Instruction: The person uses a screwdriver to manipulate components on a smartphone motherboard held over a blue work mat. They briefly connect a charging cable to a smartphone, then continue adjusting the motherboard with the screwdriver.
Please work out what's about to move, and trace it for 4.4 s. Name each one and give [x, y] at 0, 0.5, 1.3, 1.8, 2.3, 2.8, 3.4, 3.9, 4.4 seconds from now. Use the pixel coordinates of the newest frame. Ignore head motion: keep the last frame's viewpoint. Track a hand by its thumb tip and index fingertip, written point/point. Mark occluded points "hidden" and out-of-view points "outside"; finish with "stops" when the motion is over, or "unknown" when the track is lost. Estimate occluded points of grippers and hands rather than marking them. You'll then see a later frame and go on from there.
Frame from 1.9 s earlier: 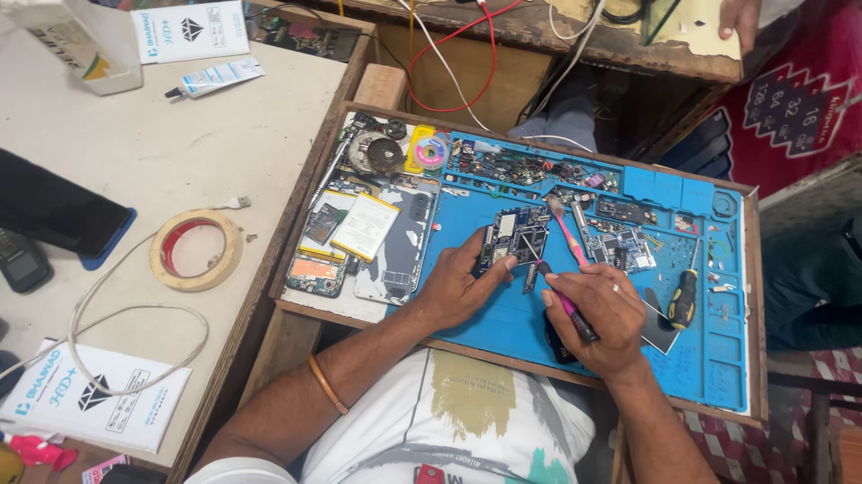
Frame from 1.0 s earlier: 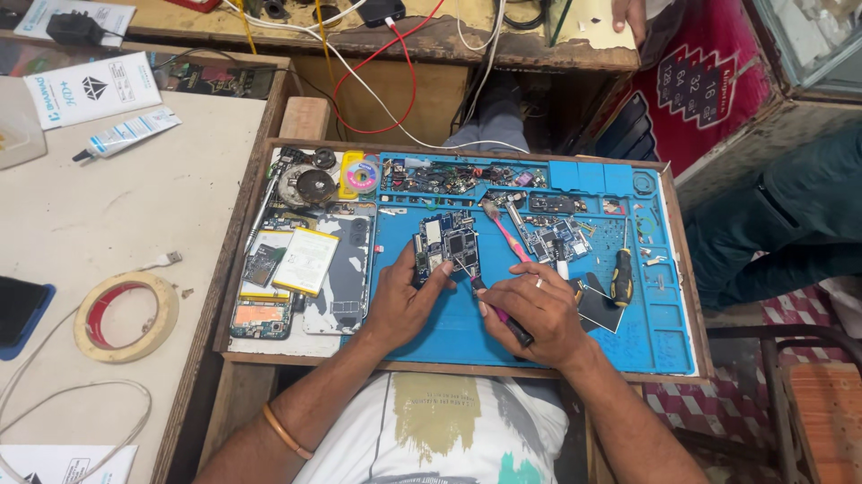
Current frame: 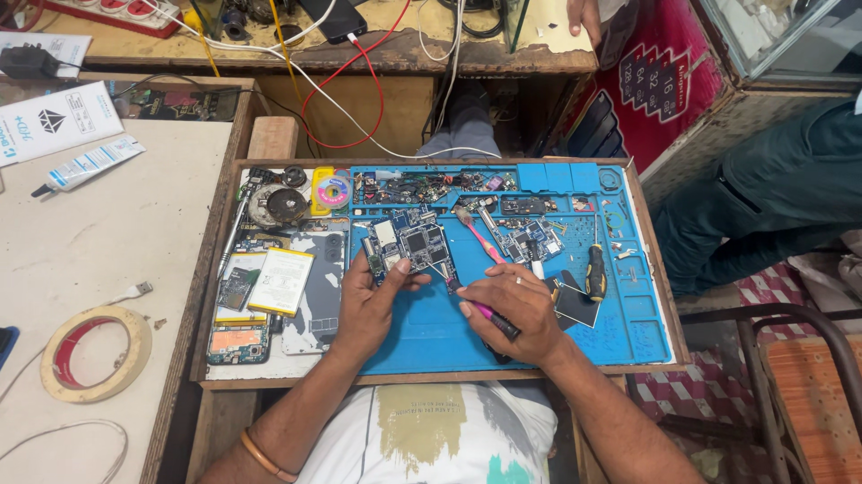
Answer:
smartphone motherboard: [409, 246] [419, 253] [424, 253] [419, 244] [427, 248] [426, 250] [435, 263] [438, 267] [443, 270]
pink and black screwdriver: [485, 312] [491, 301] [501, 302] [493, 298] [495, 297] [510, 282] [527, 281] [541, 276] [537, 280]
left hand: [403, 262]/[406, 247] [413, 270]/[419, 253] [410, 264]/[422, 259] [406, 257]/[418, 253] [413, 263]/[428, 257] [420, 269]/[430, 258] [431, 280]/[436, 265] [434, 286]/[440, 268] [434, 288]/[442, 269]
right hand: [466, 305]/[464, 293] [473, 297]/[473, 283] [480, 293]/[479, 281] [476, 295]/[475, 282] [475, 294]/[474, 282] [491, 282]/[493, 264] [507, 277]/[504, 263] [523, 268]/[519, 263] [516, 271]/[511, 265]

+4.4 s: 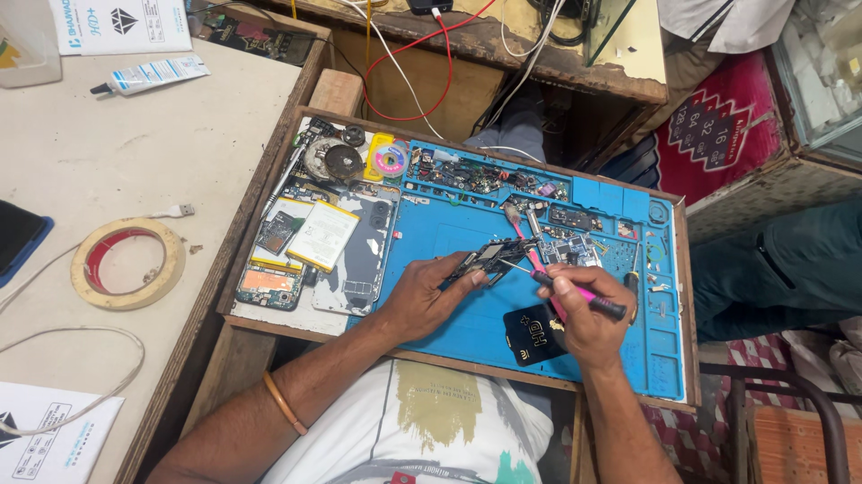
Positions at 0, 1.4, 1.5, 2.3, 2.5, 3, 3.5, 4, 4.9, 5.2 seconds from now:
smartphone motherboard: [490, 261] [495, 263] [489, 263] [489, 261] [485, 259] [484, 263] [479, 263] [477, 261] [466, 244] [449, 226]
left hand: [478, 276]/[488, 260] [482, 281]/[492, 259] [480, 280]/[491, 264] [477, 278]/[486, 267] [474, 274]/[483, 260] [477, 278]/[478, 274] [481, 286]/[479, 269] [478, 280]/[480, 261] [470, 258]/[476, 261] [451, 236]/[464, 242]
right hand: [561, 280]/[556, 273] [553, 280]/[546, 279] [568, 273]/[558, 273] [569, 272]/[562, 270] [569, 267]/[563, 267] [579, 268]/[569, 271] [571, 269]/[562, 270] [565, 273]/[558, 275] [548, 282]/[552, 269] [545, 282]/[552, 266]

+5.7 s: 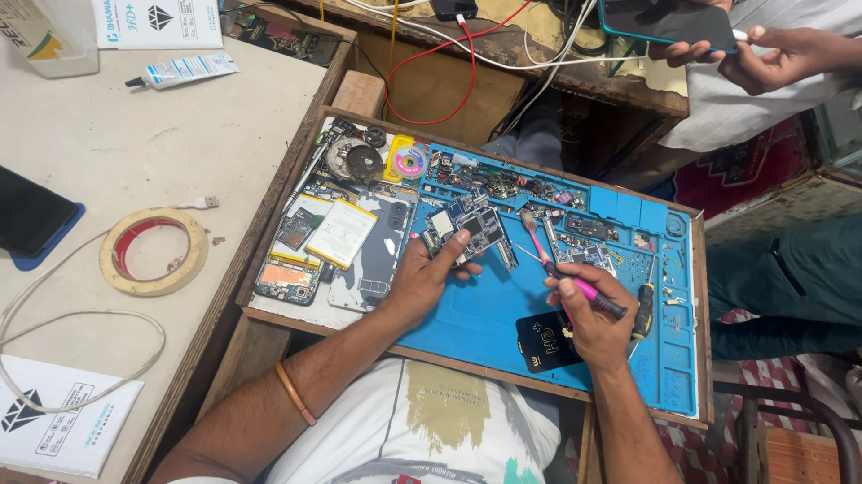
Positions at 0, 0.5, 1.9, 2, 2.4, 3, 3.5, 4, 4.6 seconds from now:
smartphone motherboard: [467, 229] [470, 232] [492, 241] [492, 245] [490, 243] [479, 232] [481, 231] [480, 232] [497, 242]
pink and black screwdriver: [583, 288] [545, 309] [575, 280] [575, 279] [568, 287] [571, 297] [551, 295] [540, 302] [552, 301]
left hand: [464, 234]/[478, 245] [468, 238]/[480, 242] [493, 266]/[488, 267] [489, 259]/[493, 249] [489, 254]/[485, 237] [477, 239]/[478, 226] [475, 230]/[480, 220] [473, 229]/[479, 219] [486, 249]/[499, 233]
right hand: [564, 283]/[562, 266] [525, 306]/[526, 284] [565, 272]/[568, 254] [567, 269]/[572, 252] [561, 276]/[575, 252] [555, 286]/[556, 274] [539, 288]/[542, 269] [524, 294]/[527, 274] [538, 293]/[538, 276]

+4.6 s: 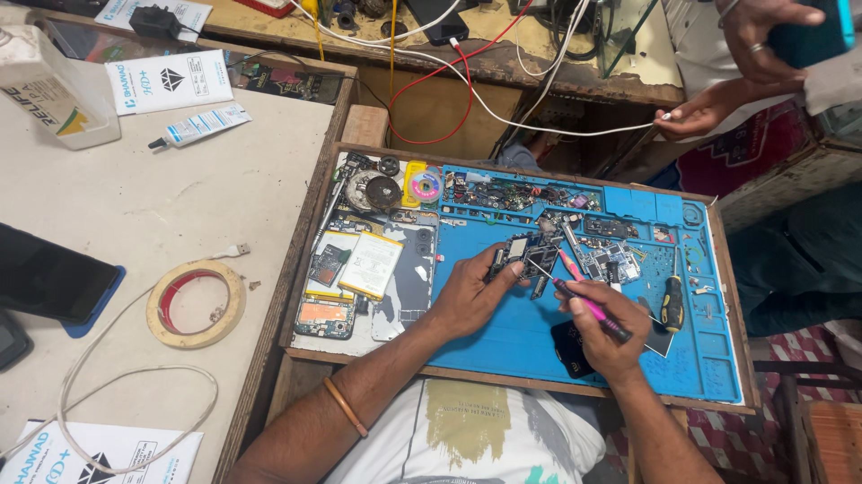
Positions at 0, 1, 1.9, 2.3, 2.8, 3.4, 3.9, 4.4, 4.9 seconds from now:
smartphone motherboard: [527, 257] [530, 263] [510, 249] [509, 271] [513, 286] [505, 289] stops
pink and black screwdriver: [589, 308] [628, 304] [570, 316] [597, 322] [536, 332] [501, 283] stops
teal-edged smartphone: [812, 32] [812, 32] [812, 32] [812, 32] [812, 32] [536, 116] [510, 113] [477, 129] [488, 131]
white charging cable: [539, 129] [539, 129] [539, 129] [539, 129] [539, 129] [539, 129] [606, 162] [508, 228] [506, 230]
left hand: [519, 266]/[527, 248] [526, 271]/[533, 253] [515, 262]/[519, 247] [510, 266]/[505, 225] [527, 272]/[510, 217] [498, 72]/[525, 92] [457, 64]/[482, 51] [410, 74]/[444, 92] [421, 77]/[456, 76]
right hand: [573, 300]/[570, 284] [610, 287]/[610, 282] [558, 306]/[563, 297] [583, 304]/[587, 306] [518, 347]/[529, 290] [620, 174]/[630, 152] [608, 199]/[608, 178] [533, 189]/[530, 189] [536, 181]/[522, 176]

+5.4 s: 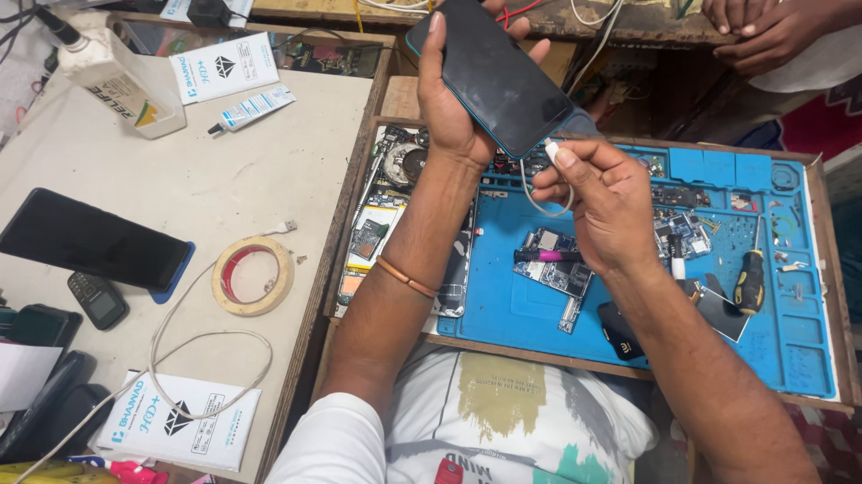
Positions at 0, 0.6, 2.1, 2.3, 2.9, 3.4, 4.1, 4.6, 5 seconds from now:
teal-edged smartphone: [490, 74] [505, 79] hidden hidden [291, 84] [274, 92] stops
white charging cable: [539, 207] [543, 208] hidden hidden [382, 110] stops
left hand: [432, 24]/[490, 8] [436, 32]/[503, 33] unknown
right hand: [566, 153]/[552, 149] [557, 159]/[547, 161] [574, 277]/[561, 254] [569, 289]/[556, 267] [567, 289]/[555, 270] [566, 294]/[554, 274] [573, 322]/[564, 302] [580, 289]/[583, 274] [580, 303]/[585, 275]

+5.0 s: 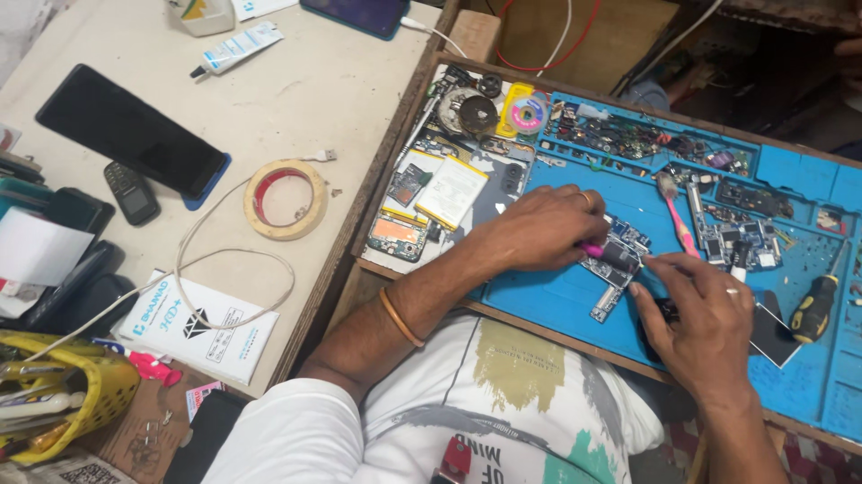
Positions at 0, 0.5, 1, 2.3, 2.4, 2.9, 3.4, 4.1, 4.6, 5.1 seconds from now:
smartphone motherboard: [616, 254] [607, 260] [601, 259] [630, 236] [638, 244] [619, 203] [667, 252] [647, 251] [599, 208] [625, 231]
pink and black screwdriver: [593, 250] [626, 263] [701, 251] [708, 286] [705, 285] [769, 273] [713, 281] [704, 283] [700, 298] [681, 305]
left hand: [586, 258]/[597, 244] [593, 287]/[637, 229] [580, 290]/[629, 211] [608, 222]/[614, 202] [610, 224]/[620, 211] [567, 182]/[599, 187] [606, 223]/[646, 232] [615, 275]/[641, 225] [557, 180]/[619, 203] [583, 196]/[636, 226]
right hand: [635, 294]/[649, 266] [636, 284]/[641, 265] [721, 268]/[719, 256] [674, 279]/[697, 262] [668, 278]/[693, 261] [805, 263]/[760, 254] [676, 270]/[682, 255] [663, 277]/[677, 257] [697, 290]/[682, 262] [655, 296]/[668, 272]

